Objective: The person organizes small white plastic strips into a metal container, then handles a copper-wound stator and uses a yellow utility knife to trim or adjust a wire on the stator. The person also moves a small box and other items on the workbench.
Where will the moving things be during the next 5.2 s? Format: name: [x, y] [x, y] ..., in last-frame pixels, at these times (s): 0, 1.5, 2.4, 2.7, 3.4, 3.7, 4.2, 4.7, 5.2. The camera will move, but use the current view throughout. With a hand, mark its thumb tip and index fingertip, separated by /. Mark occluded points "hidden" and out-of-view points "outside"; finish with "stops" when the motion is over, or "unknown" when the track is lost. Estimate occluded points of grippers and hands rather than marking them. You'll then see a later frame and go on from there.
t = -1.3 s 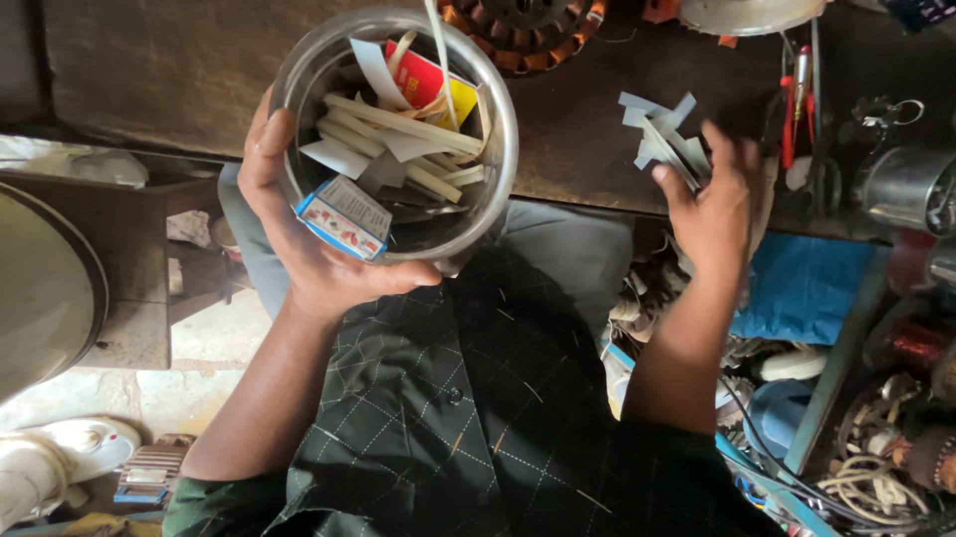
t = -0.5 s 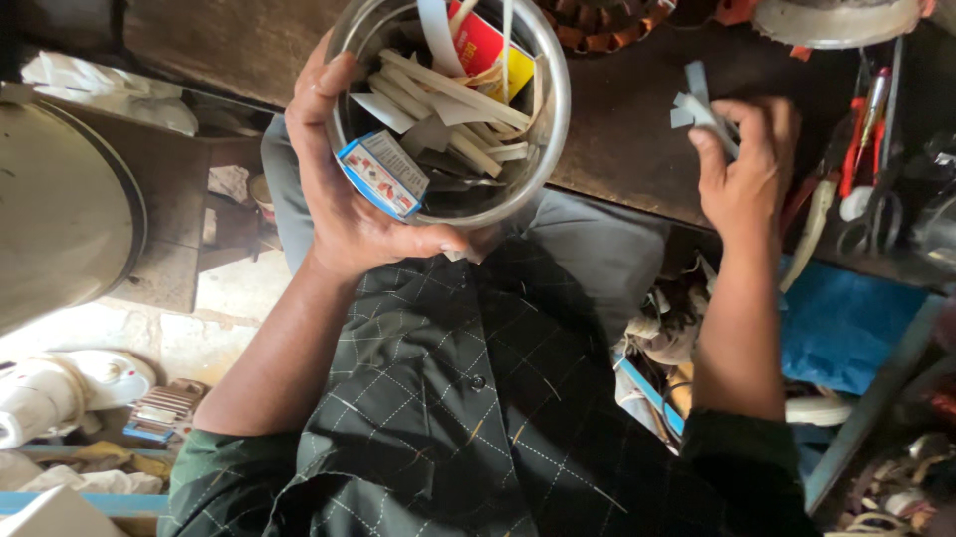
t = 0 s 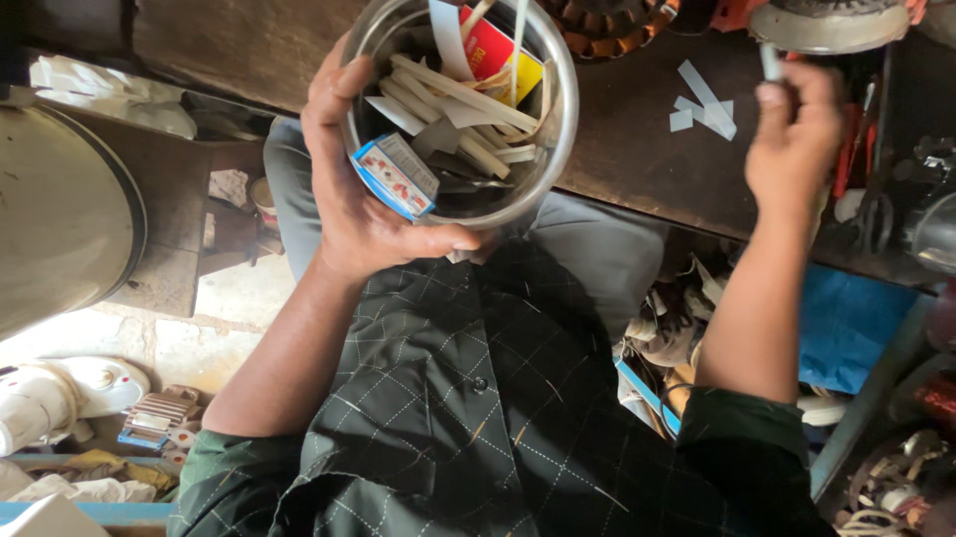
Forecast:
large steel container: [457, 107] [453, 108] [456, 108] [458, 107] [401, 113] [406, 109] [406, 111] [410, 96] [417, 136]
bunch of white plastic strips: [771, 64] [449, 102] [452, 102] [450, 102] hidden hidden hidden hidden hidden
bunch of flat white plastic strips: [702, 104] [636, 150] [626, 184] [551, 161] [405, 91] [407, 85] [401, 83] [416, 73] hidden
steel cup of small parts: [934, 234] [934, 234] [934, 234] [934, 234] [934, 234] [954, 238] outside [600, 154] [416, 110]
left hand: [476, 248]/[355, 71] [469, 253]/[321, 73] [467, 248]/[329, 66] [466, 242]/[327, 67] [415, 249]/[271, 78] [420, 240]/[271, 65] [442, 232]/[269, 87] [476, 216]/[297, 64] [474, 231]/[289, 91]
right hand: [776, 95]/[780, 78] [644, 171]/[657, 139] [650, 182]/[647, 187] [573, 152]/[593, 141] [937, 267]/outside [914, 237]/outside [935, 265]/outside [610, 297]/[851, 4] [617, 204]/[789, 87]

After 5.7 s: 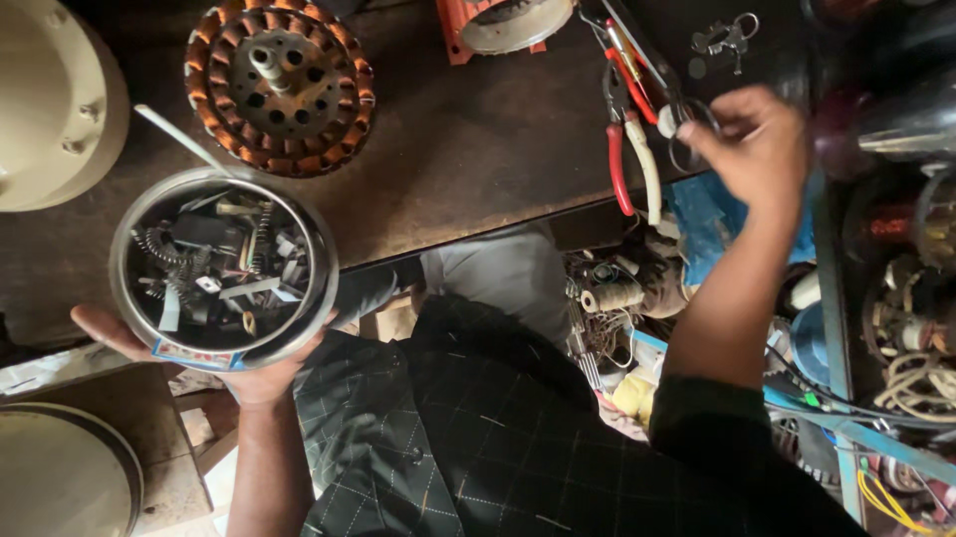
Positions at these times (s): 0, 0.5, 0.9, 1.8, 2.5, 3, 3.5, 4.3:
large steel container: [224, 276] [227, 263] [239, 259] [300, 214] [436, 248] [868, 88] [844, 46] [859, 53]
steel cup of small parts: [218, 264] [221, 249] [231, 243] [292, 189] [462, 231] outside [945, 14] outside
black scissors: [672, 101] [686, 65] [699, 72] stops
small round red and white tin: [668, 121] [668, 121] [674, 113] [238, 272] [445, 272] outside outside outside
left hand: [333, 319]/[279, 274] [324, 315]/[251, 264] [342, 298]/[114, 295] [263, 311]/[242, 182] [482, 303]/[386, 194] [477, 285]/[443, 223] [283, 229]/[263, 204] [269, 214]/[245, 196]
right hand: [696, 126]/[721, 105] [710, 106]/[728, 89] [662, 130]/[686, 108] [313, 253]/[306, 209] [451, 319]/[503, 281] [817, 135]/[883, 149] [814, 73]/[873, 79] [682, 13]/outside

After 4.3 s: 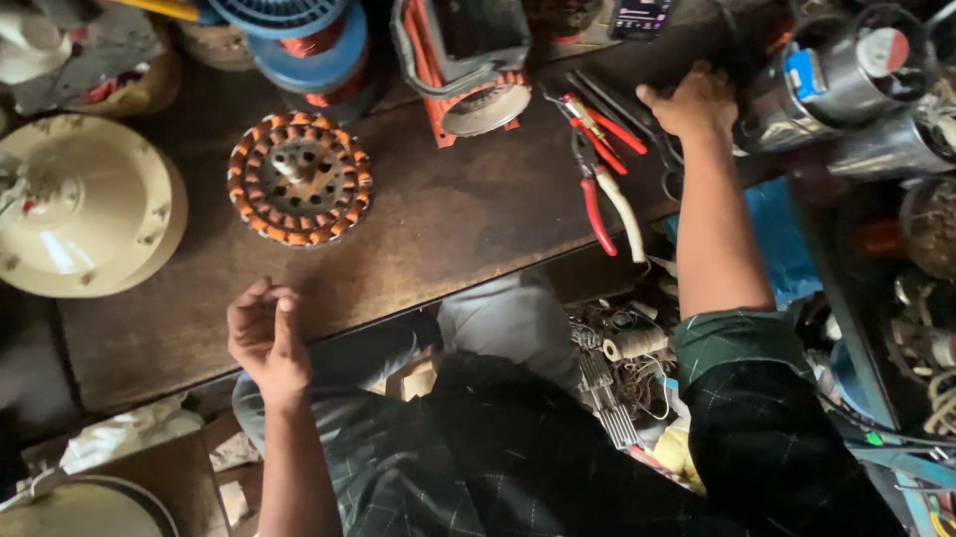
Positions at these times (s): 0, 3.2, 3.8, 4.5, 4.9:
left hand: [287, 298]/[268, 284] [315, 300]/[298, 274] [282, 319]/[268, 309] [284, 300]/[270, 284] [221, 240]/[306, 186]

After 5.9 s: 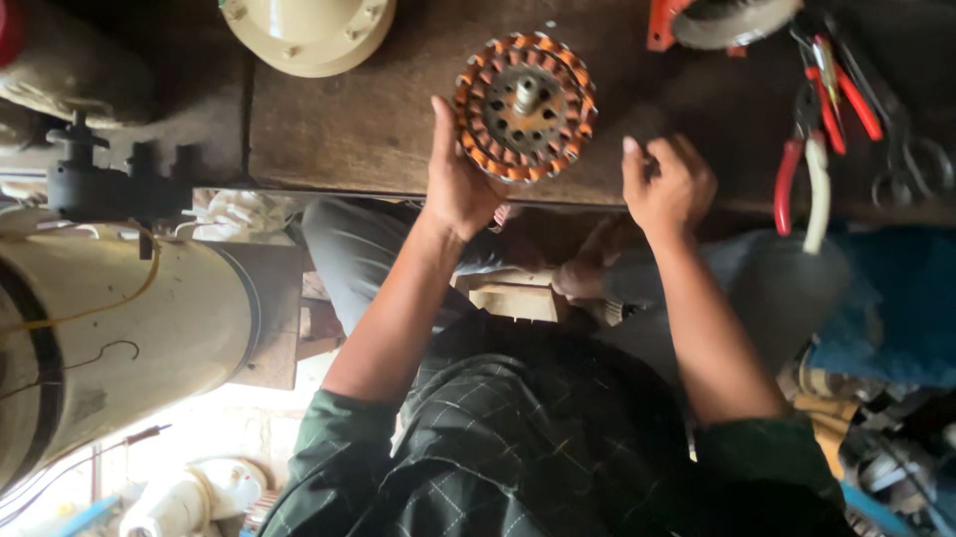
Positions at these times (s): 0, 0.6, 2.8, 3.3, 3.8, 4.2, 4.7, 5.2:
copper-wound stator: [524, 107] [522, 95] [565, 78] stops
small plastic jar: hidden hidden outside outside [732, 79] outside outside outside
yellow matchbox: hidden hidden hidden outside [749, 80] [645, 8] outside outside
thin bent white sleeve: hidden hidden hidden hidden [798, 86] [670, 13] outside [753, 72]
left hand: [432, 103]/[510, 83] [427, 142]/[435, 112] [365, 117]/[404, 100] [407, 120]/[434, 94] [433, 112]/[467, 89] [434, 123]/[467, 101] [442, 129]/[475, 106] [430, 131]/[466, 111]
right hand: [631, 142]/[649, 167] [556, 193]/[569, 162] outside outside [775, 109]/[775, 97] [673, 41]/[665, 34] outside [820, 75]/[833, 64]

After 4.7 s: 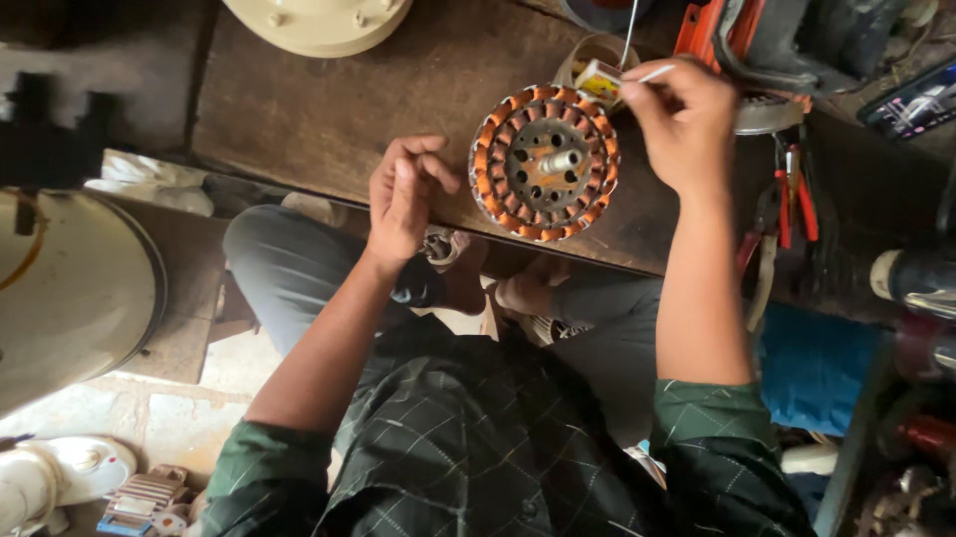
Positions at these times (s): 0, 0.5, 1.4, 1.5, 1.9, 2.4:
yellow matchbox: [600, 82] [600, 82] [699, 132] [730, 187] [713, 193] [720, 162]
thin bent white sleeve: [651, 75] [691, 180] [673, 196] stops
thick white sleeve: [632, 27] [632, 27] [477, 78] [491, 72] [471, 43] [489, 52]
left hand: [403, 163]/[439, 141] [390, 167]/[430, 146] [448, 88]/[444, 82] [438, 86]/[432, 85] [414, 70]/[411, 74] [424, 75]/[418, 77]
right hand: [632, 82]/[635, 78] [740, 199]/[752, 192] [705, 147]/[736, 145] [741, 192]/[767, 194] [703, 190]/[725, 180] [541, 61]/[547, 40]

